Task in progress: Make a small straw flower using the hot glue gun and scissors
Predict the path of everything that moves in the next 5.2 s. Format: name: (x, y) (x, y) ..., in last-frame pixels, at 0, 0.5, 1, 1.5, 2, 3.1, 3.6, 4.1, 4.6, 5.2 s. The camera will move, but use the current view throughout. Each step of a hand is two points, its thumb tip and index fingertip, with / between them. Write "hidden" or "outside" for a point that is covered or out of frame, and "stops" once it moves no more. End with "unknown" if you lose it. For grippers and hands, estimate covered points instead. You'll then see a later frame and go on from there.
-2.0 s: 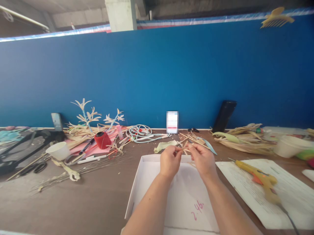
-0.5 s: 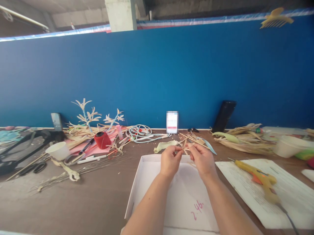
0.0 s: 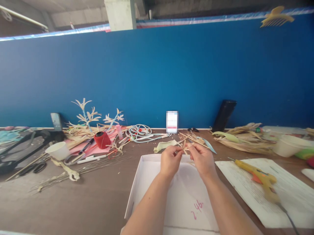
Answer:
left hand: (181, 151)/(183, 150) (181, 151)/(184, 150) (182, 151)/(184, 151) (181, 151)/(183, 151) (181, 150)/(182, 151) (184, 156)/(187, 157) (185, 157)/(188, 158) (185, 155)/(186, 156) (180, 150)/(181, 151) (176, 148)/(179, 148)

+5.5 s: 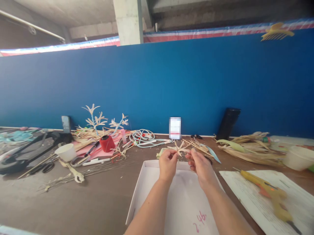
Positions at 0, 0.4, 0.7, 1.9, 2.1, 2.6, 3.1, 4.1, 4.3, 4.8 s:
small straw flower: (180, 149) (180, 148) (181, 149) (185, 152) (185, 153) (185, 153) (185, 154) (182, 150) stops
left hand: (177, 153)/(178, 153) (180, 152)/(179, 154) (181, 153)/(179, 153) (183, 156)/(184, 154) (182, 157)/(185, 155) (183, 156)/(184, 155) (183, 156)/(184, 154) (181, 154)/(181, 153) (181, 154)/(180, 153) unknown
right hand: (191, 150)/(186, 151) (180, 156)/(179, 156) (182, 155)/(179, 155) (190, 151)/(189, 151) (189, 152)/(189, 153) (189, 151)/(188, 153) (189, 151)/(188, 154) (193, 150)/(192, 148) (183, 155)/(183, 151) (183, 155)/(181, 155)

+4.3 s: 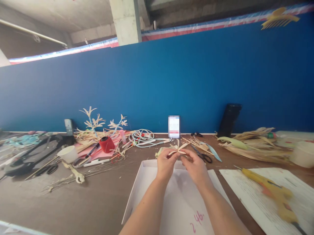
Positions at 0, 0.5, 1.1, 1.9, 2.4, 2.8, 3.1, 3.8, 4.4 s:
right hand: (181, 154)/(181, 150) (180, 154)/(179, 155) (183, 154)/(182, 152) (182, 159)/(178, 157) (177, 159)/(177, 155) (179, 158)/(177, 156) (179, 158)/(176, 157) (178, 158)/(176, 158) (178, 159)/(176, 154)

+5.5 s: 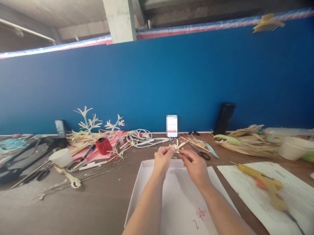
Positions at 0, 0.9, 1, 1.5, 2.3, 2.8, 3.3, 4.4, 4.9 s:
small straw flower: (177, 148) (176, 148) (176, 148) (177, 148) (179, 149) (180, 151) (183, 155) (179, 150) (174, 146)
black-handled scissors: (201, 154) (201, 154) (201, 154) (201, 154) (201, 154) (201, 154) (201, 154) (198, 152) (200, 142)
left hand: (173, 148)/(173, 150) (174, 152)/(176, 153) (174, 152)/(176, 154) (172, 147)/(175, 150) (180, 152)/(179, 152) (179, 153)/(179, 151) (182, 157)/(183, 155) (177, 154)/(178, 152) (174, 149)/(174, 147)
right hand: (182, 154)/(179, 151) (181, 154)/(178, 152) (182, 154)/(178, 152) (181, 154)/(179, 152) (180, 153)/(178, 151) (193, 146)/(189, 145) (188, 148)/(185, 151) (200, 155)/(201, 153) (200, 144)/(198, 142)

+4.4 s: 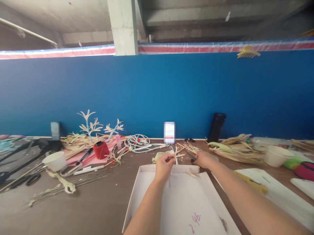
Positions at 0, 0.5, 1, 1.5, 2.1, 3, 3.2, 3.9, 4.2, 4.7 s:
small straw flower: (176, 155) (172, 151) (165, 149) stops
black-handled scissors: (194, 159) (196, 149) (190, 152) (183, 161) (183, 167) (183, 167) (183, 167) (183, 166) (183, 164) (179, 163)
left hand: (174, 159)/(175, 157) (172, 154)/(172, 152) (164, 151)/(164, 149) stops
right hand: (196, 161)/(196, 159) (195, 150)/(194, 148) (190, 152)/(188, 147) (183, 159)/(176, 157) (183, 168)/(175, 164) (181, 169)/(175, 165) (180, 170)/(175, 165) (181, 169)/(176, 165) (181, 166)/(176, 162) (177, 164)/(172, 159)

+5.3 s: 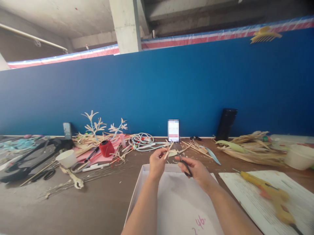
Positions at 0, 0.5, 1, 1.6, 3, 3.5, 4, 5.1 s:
black-handled scissors: (183, 163) (183, 163) (184, 163) (199, 155) (190, 165) stops
right hand: (179, 164)/(176, 157) (180, 164)/(176, 157) (180, 163)/(176, 157) (196, 157)/(203, 157) (186, 166)/(182, 160) stops

